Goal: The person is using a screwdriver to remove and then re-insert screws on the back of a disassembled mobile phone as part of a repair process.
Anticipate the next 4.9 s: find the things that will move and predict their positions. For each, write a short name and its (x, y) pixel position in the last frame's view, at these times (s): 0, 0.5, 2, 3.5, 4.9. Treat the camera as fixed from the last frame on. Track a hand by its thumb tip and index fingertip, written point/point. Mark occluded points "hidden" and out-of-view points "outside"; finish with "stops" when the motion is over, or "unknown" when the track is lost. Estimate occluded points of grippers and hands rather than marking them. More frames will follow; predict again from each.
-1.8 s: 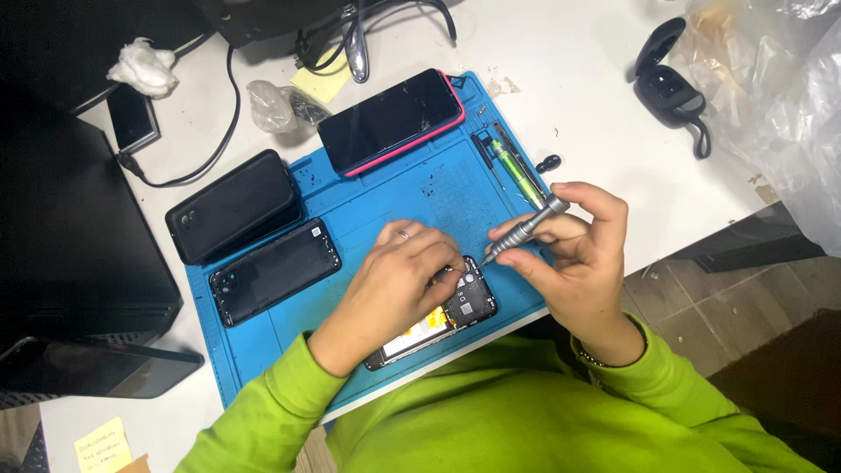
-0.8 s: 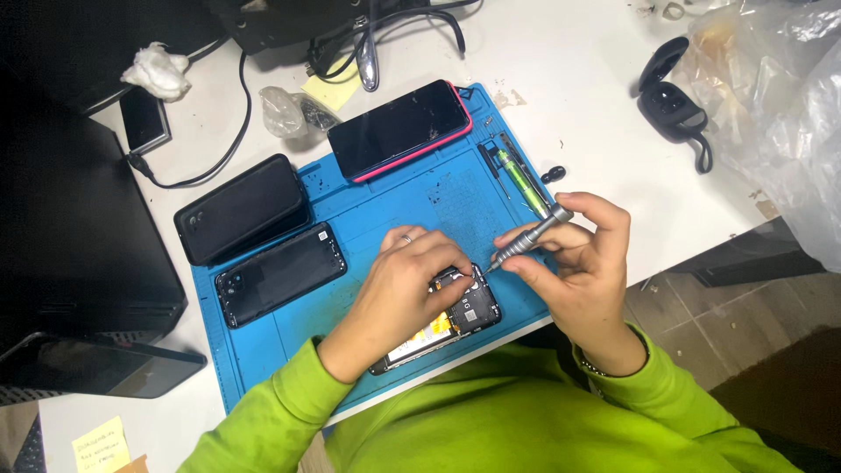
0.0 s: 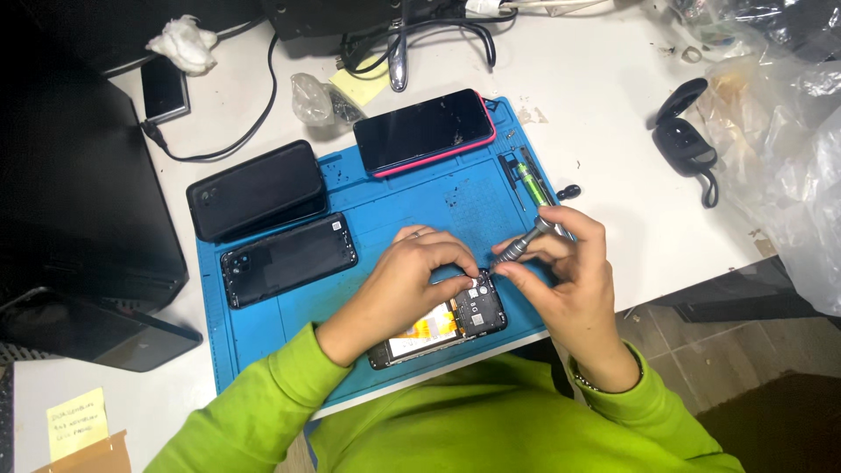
silver precision screwdriver: (524, 243) (521, 244) (491, 263) (493, 260) (549, 245)
left hand: (469, 282)/(474, 278) (471, 283)/(474, 276) (471, 285)/(472, 280) (414, 253)/(423, 248) (408, 234)/(401, 236)
right hand: (499, 269)/(543, 214) (496, 269)/(539, 214) (480, 286)/(497, 242) (484, 281)/(502, 228) (531, 263)/(588, 214)

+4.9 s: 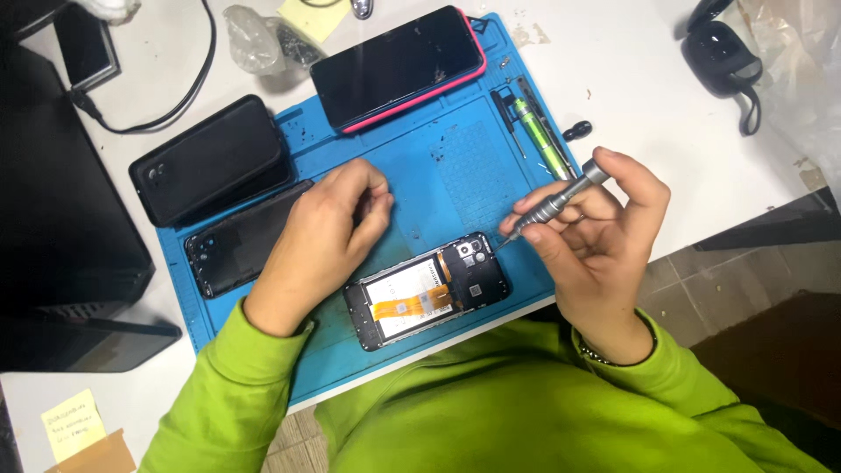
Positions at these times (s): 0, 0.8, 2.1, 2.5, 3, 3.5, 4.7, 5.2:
silver precision screwdriver: (552, 206) (563, 207) (585, 202) (613, 189) (609, 189) (608, 192) (544, 208) (535, 210)
left hand: (386, 201)/(378, 205) (389, 206)/(396, 196) (445, 247)/(443, 248) (507, 257)/(506, 255) (512, 259)/(508, 259) (510, 264)/(513, 255) (482, 289)/(500, 269) (485, 288)/(498, 269)
right hand: (531, 228)/(600, 165) (543, 229)/(613, 167) (561, 229)/(634, 161) (601, 209)/(664, 135) (594, 212)/(652, 138) (594, 214)/(653, 139) (516, 245)/(564, 171) (509, 245)/(555, 174)

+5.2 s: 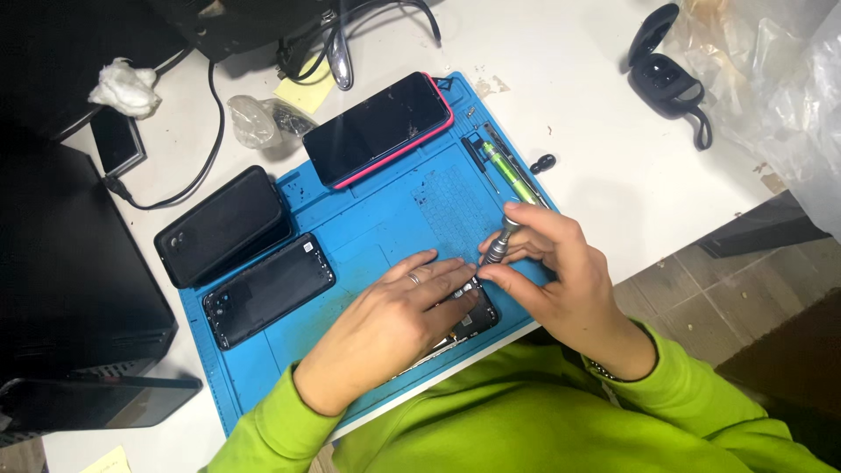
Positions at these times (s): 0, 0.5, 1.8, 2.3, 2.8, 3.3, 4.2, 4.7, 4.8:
silver precision screwdriver: (501, 242) (487, 269) (488, 272) (523, 253) (526, 254) (531, 252) (533, 253) (496, 292) (473, 301)
left hand: (465, 318)/(475, 299) (465, 320)/(480, 296) (386, 270)/(391, 264) (395, 276)/(388, 279) (388, 273)/(377, 277) (435, 320)/(434, 321) (455, 336)/(452, 341) (455, 350)/(447, 324) (454, 350)/(447, 329)
right hand: (484, 276)/(512, 209) (483, 287)/(490, 250) (476, 291)/(494, 244) (512, 272)/(561, 204) (512, 274)/(560, 216) (513, 274)/(565, 217) (512, 281)/(563, 218) (480, 318)/(520, 253) (465, 332)/(483, 266)

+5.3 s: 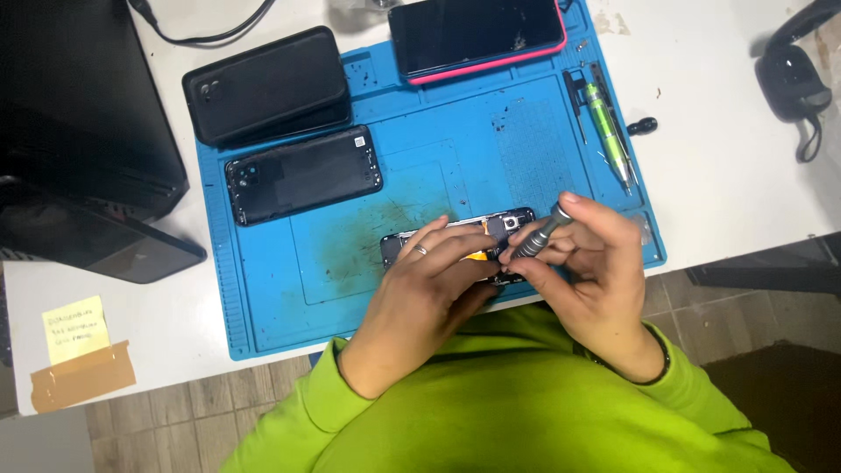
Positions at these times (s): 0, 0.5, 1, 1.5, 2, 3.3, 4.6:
silver precision screwdriver: (536, 240) (535, 245) (527, 269) (523, 277) (526, 270) (647, 223) (661, 203)
left hand: (496, 287)/(502, 267) (495, 289)/(497, 270) (496, 293)/(497, 258) (489, 292)/(487, 246) (487, 290)/(491, 230) (425, 256)/(424, 243) (533, 280)/(531, 272)
right hand: (517, 269)/(568, 202) (516, 272)/(564, 212) (519, 286)/(556, 250) (509, 286)/(558, 264) (511, 289)/(569, 256) (605, 234)/(715, 204) (625, 214)/(726, 167)

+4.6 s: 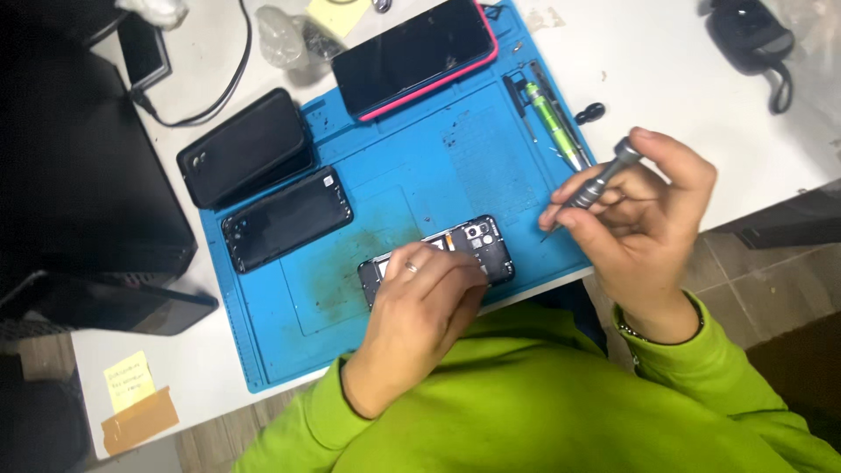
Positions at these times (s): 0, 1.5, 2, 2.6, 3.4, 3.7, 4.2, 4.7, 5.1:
silver precision screwdriver: (590, 191) (594, 190) (581, 202) (510, 247) (504, 251) (505, 252) (479, 274) (488, 281) (494, 288)
left hand: (484, 285)/(482, 277) (489, 288)/(487, 278) (480, 295)/(482, 290) (466, 305)/(469, 294) (465, 304)/(467, 294) (463, 304)/(465, 294) (463, 308)/(464, 293) stops
right hand: (565, 205)/(636, 147) (565, 216)/(638, 148) (547, 229)/(627, 163) (495, 275)/(529, 210) (495, 276)/(521, 225) (496, 273)/(526, 221) (501, 286)/(481, 265) (501, 291)/(499, 270) (494, 294)/(509, 279)

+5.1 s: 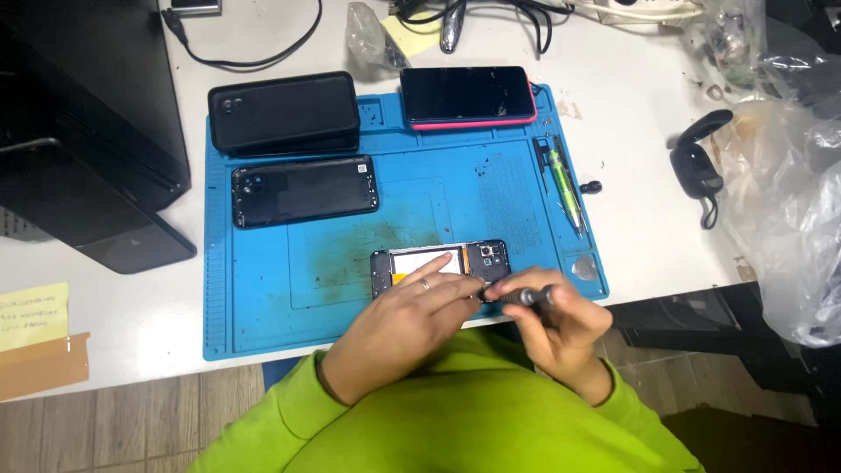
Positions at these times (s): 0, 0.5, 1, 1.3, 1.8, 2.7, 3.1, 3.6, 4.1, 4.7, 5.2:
silver precision screwdriver: (524, 297) (523, 294) (526, 293) (536, 300) (530, 292) (511, 306) (529, 304) (527, 295) (529, 295) (559, 264) (529, 273)
left hand: (467, 319)/(476, 299) (470, 315)/(485, 300) (475, 312)/(491, 279) (476, 320)/(496, 245) (477, 305)/(465, 224) (473, 300)/(440, 204) (463, 296)/(434, 205) (467, 300)/(459, 226) (463, 308)/(466, 240) stops
right hand: (509, 308)/(557, 286) (495, 306)/(562, 289) (490, 301)/(550, 284) (527, 315)/(559, 291) (508, 308)/(542, 268) (485, 316)/(530, 302) (508, 318)/(566, 302) (506, 311)/(561, 287) (499, 308)/(564, 290) (539, 287)/(604, 239) (508, 299)/(558, 254)

